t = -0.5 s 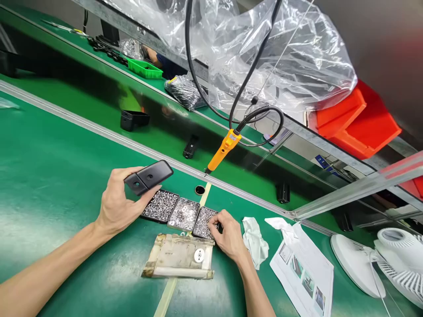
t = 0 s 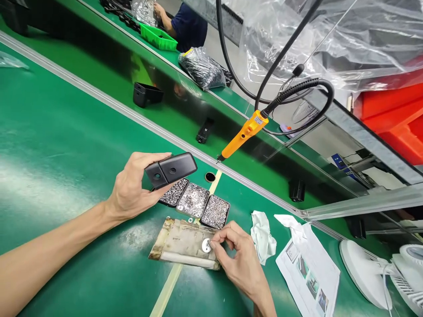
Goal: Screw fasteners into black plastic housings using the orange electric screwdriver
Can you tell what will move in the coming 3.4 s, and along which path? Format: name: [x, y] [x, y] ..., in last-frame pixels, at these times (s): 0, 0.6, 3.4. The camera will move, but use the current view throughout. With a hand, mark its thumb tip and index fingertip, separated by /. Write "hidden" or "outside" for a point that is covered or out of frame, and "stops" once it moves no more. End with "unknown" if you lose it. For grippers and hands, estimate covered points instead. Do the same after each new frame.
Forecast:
black plastic housing: [171, 170] [173, 173] [218, 223]
left hand: [176, 178]/[165, 155] [177, 180]/[169, 158] [202, 227]/[205, 198]
right hand: [215, 242]/[212, 248] [213, 245]/[207, 249] [231, 242]/[245, 216]

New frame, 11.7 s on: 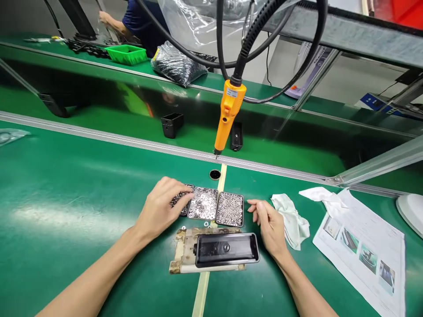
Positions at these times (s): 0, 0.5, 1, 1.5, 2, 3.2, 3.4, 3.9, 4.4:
orange electric screwdriver: [228, 115] [228, 115] [228, 115] [228, 115] [228, 115] [228, 115] [228, 115] [240, 132] [242, 129]
left hand: [191, 196]/[192, 194] [202, 208]/[203, 207] [197, 196]/[197, 204] [201, 207]/[204, 207] [203, 245]/[238, 241] [173, 193]/[181, 189] [175, 189]/[180, 183] [181, 199]/[183, 198] [181, 199]/[183, 199]
right hand: [259, 204]/[248, 204] [255, 203]/[246, 203] [254, 203]/[246, 203] [252, 202]/[245, 203] [254, 202]/[244, 204] [253, 179]/[247, 176] [225, 145]/[238, 129] [222, 134]/[228, 123] [219, 126]/[223, 126]

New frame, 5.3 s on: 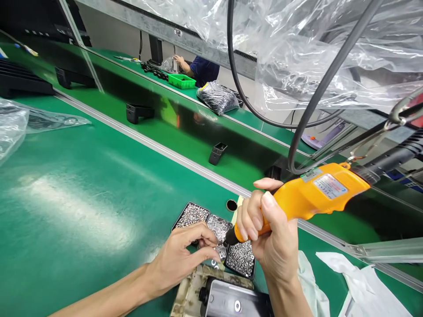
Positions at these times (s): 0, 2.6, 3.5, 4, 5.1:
black plastic housing: [237, 302] [237, 302] [237, 308] [235, 308] [233, 311]
orange electric screwdriver: [301, 201] [261, 180] [359, 244] [331, 302] [302, 313]
small silver screw: [219, 244] hidden [247, 274] [228, 310] [220, 300]
left hand: [219, 251]/[213, 251] [227, 316]/[230, 288] outside/[235, 285] outside/[234, 285] outside/[234, 282]
right hand: [265, 192]/[262, 185] [246, 170]/[247, 175] [331, 217]/[311, 215] [306, 274]/[289, 266] [278, 289]/[269, 284]

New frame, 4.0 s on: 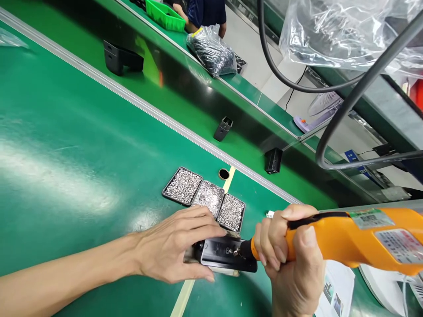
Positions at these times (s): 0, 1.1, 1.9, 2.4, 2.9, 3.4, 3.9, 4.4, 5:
black plastic housing: [226, 253] [223, 253] [228, 255] [229, 254] [231, 256] [225, 221] [223, 227] [226, 230] [225, 227]
orange electric screwdriver: [337, 240] [317, 252] outside [305, 181] [261, 109] stops
crumpled white cloth: [270, 215] [270, 215] [270, 215] [270, 215] [279, 235] [278, 236] [250, 226] [246, 230] [245, 256]
small silver screw: [231, 252] [224, 245] [229, 254] [229, 252] [228, 253] hidden hidden hidden hidden
left hand: [213, 284]/[228, 236] [214, 282]/[228, 234] [214, 264]/[229, 241] [207, 259]/[228, 237] [222, 259]/[243, 243] [224, 201]/[229, 220] [224, 208]/[232, 219] [230, 214]/[234, 223] [226, 209]/[234, 219]
right hand: [307, 223]/[292, 218] [279, 235]/[272, 231] [328, 255]/[312, 248] [287, 201]/[288, 185] [286, 234]/[285, 225] [289, 239]/[288, 234] [240, 240]/[237, 235] [239, 244]/[229, 245] [255, 242]/[261, 229]

